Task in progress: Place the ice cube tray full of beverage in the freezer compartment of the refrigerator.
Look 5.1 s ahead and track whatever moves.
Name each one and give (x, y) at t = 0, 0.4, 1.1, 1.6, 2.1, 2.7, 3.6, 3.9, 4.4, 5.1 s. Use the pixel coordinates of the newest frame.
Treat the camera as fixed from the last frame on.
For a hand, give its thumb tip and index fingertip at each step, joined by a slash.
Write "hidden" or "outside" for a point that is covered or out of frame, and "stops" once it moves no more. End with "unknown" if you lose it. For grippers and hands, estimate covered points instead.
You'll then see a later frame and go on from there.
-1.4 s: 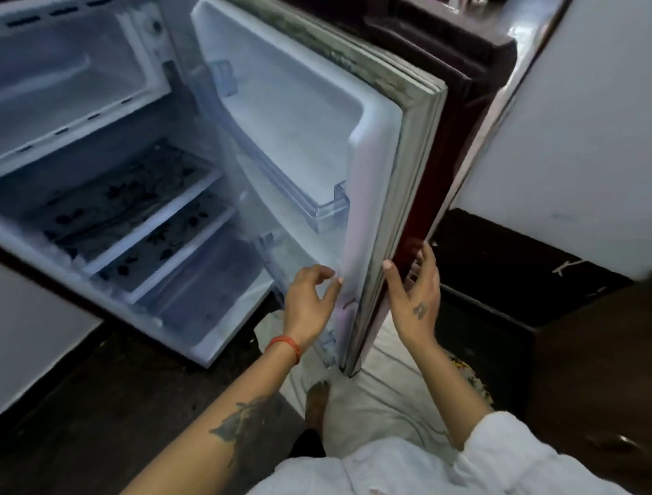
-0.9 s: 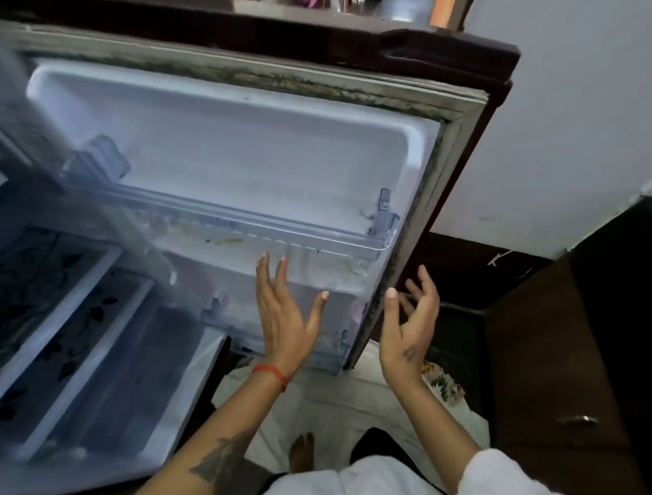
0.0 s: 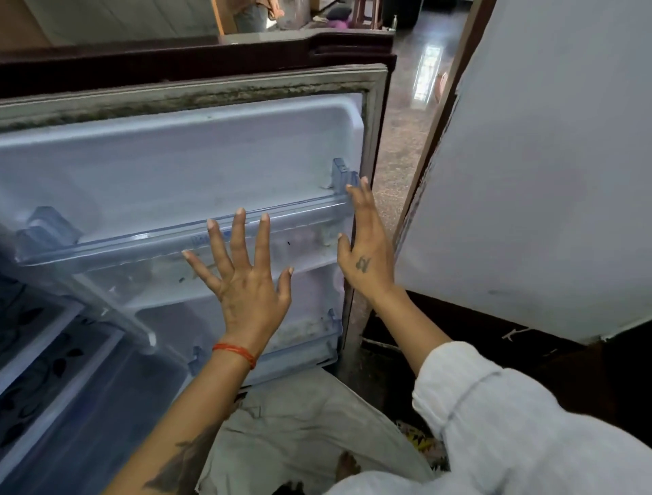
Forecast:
left hand: (288, 267)/(260, 214) (315, 287)/(307, 235) outside unknown
right hand: (350, 234)/(356, 185) (348, 259)/(367, 216) outside unknown

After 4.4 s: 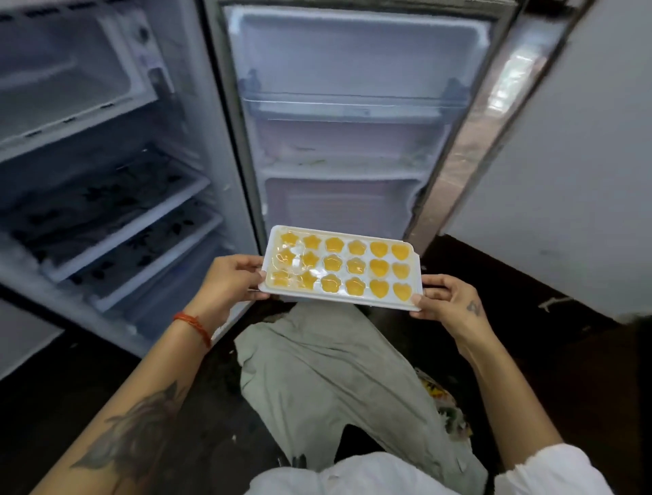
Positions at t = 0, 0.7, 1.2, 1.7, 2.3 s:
white ice cube tray with orange beverage: (342, 266) (196, 207) (90, 140) (32, 102) (19, 102)
left hand: (263, 276)/(270, 264) (131, 252)/(126, 242) (8, 183)/(4, 177) outside outside
right hand: (411, 298)/(416, 279) (264, 201)/(261, 189) (165, 129)/(160, 119) (105, 92)/(101, 85) (86, 88)/(83, 84)

